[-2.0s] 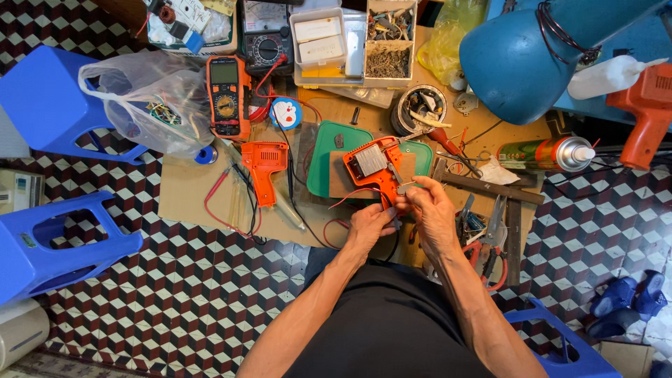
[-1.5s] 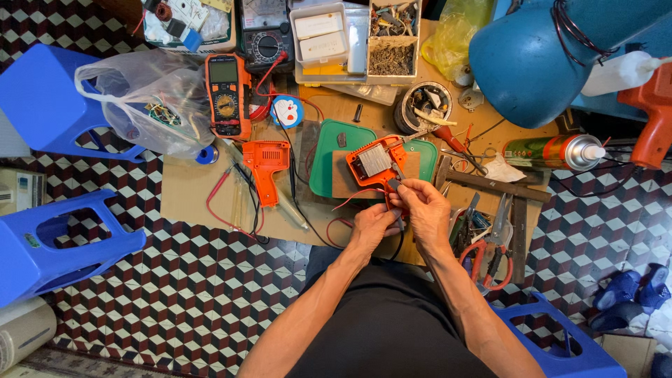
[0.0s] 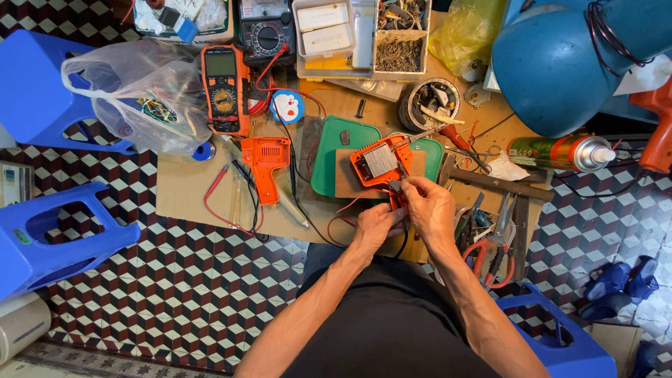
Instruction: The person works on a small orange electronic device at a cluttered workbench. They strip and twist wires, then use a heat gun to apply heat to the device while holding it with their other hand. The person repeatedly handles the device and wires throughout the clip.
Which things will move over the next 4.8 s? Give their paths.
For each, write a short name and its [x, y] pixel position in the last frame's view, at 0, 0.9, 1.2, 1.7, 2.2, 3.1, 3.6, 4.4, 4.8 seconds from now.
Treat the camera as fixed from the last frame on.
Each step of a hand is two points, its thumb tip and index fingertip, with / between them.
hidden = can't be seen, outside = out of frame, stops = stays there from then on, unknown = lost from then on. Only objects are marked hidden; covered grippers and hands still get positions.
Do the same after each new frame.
right hand: [406, 183]/[406, 182] [405, 188]/[409, 185] [400, 194]/[407, 194] [401, 194]/[406, 191] [411, 196]/[413, 187] [420, 217]/[423, 213] [411, 234]/[414, 233] [403, 182]/[410, 184] [418, 177]/[425, 183]

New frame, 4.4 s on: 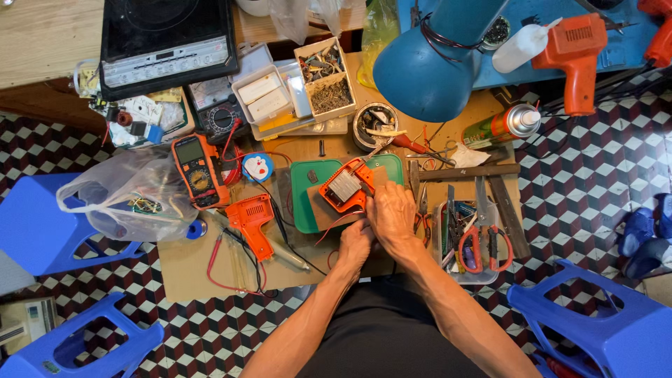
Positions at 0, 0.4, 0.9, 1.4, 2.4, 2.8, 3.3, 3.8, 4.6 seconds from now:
left hand: [376, 226]/[382, 226] [380, 222]/[383, 224] [381, 220]/[382, 227] [382, 222]/[382, 232] [376, 207]/[361, 199] [374, 199]/[358, 197] [373, 196]/[357, 196] [372, 199]/[358, 191] [374, 198]/[370, 190]
right hand: [371, 197]/[378, 196] [384, 188]/[394, 192] [393, 235]/[387, 234] [388, 228]/[383, 232] stops

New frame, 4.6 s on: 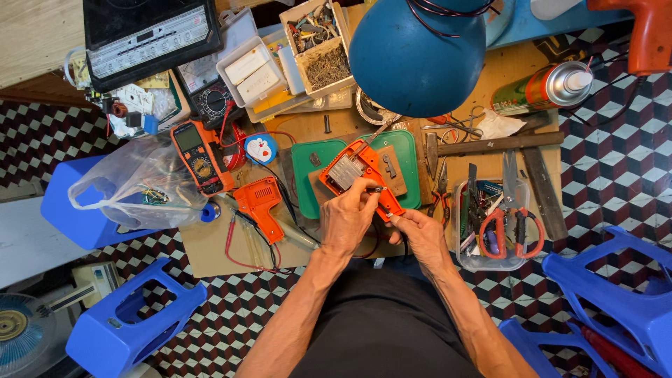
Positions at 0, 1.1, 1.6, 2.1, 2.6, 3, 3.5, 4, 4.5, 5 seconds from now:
left hand: [376, 194]/[372, 185] [380, 198]/[365, 182] [378, 197]/[366, 181] [379, 197]/[368, 182] [377, 198]/[367, 183] [376, 196]/[365, 182] [377, 204]/[363, 177] [376, 224]/[376, 217] [366, 198]/[370, 191] [367, 203]/[365, 204]

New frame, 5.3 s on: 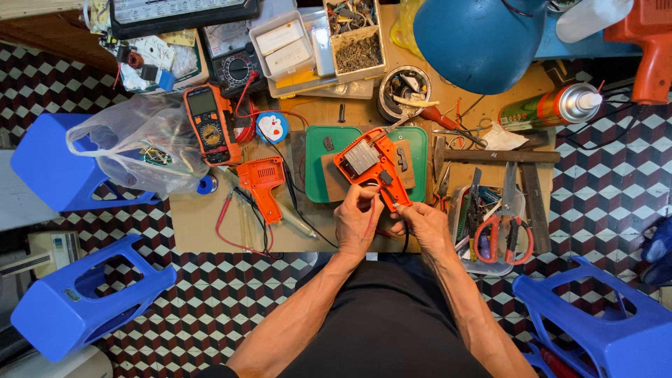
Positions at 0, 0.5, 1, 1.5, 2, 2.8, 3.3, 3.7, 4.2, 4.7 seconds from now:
left hand: [379, 196]/[372, 192] [378, 191]/[371, 196] [374, 188]/[371, 182] [376, 187]/[377, 181] stops

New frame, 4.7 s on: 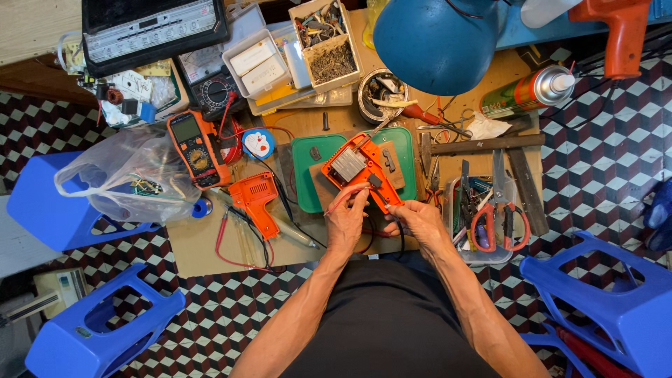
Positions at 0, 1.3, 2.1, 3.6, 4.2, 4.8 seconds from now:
left hand: [365, 191]/[366, 184] [380, 195]/[383, 189] [381, 199]/[381, 190] [393, 205]/[390, 190] [392, 210]/[392, 206] [392, 207]/[391, 198]
right hand: [393, 207]/[390, 211] [400, 206]/[400, 210] [408, 186]/[407, 189] [399, 218]/[400, 233] stops

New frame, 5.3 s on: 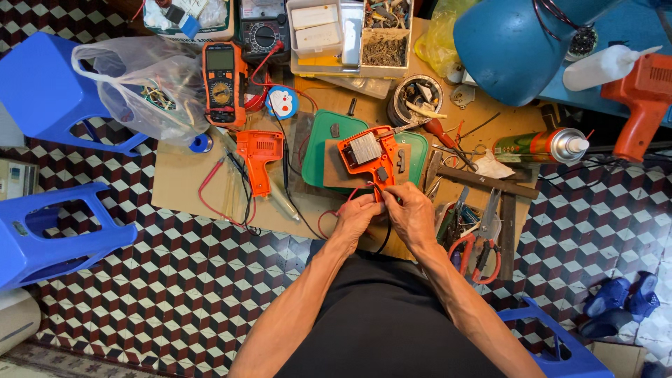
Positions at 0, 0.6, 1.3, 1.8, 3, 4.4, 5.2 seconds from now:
left hand: [384, 203]/[388, 200] [386, 202]/[387, 204] [384, 195]/[387, 200] [382, 194]/[386, 196] [384, 192]/[385, 192] [384, 192]/[378, 190] [395, 211]/[392, 209]
right hand: [386, 192]/[386, 188] [405, 209]/[401, 218] [393, 219]/[389, 219] [392, 222]/[392, 209] [395, 223]/[393, 210] [377, 182]/[376, 174] [401, 205]/[399, 200]

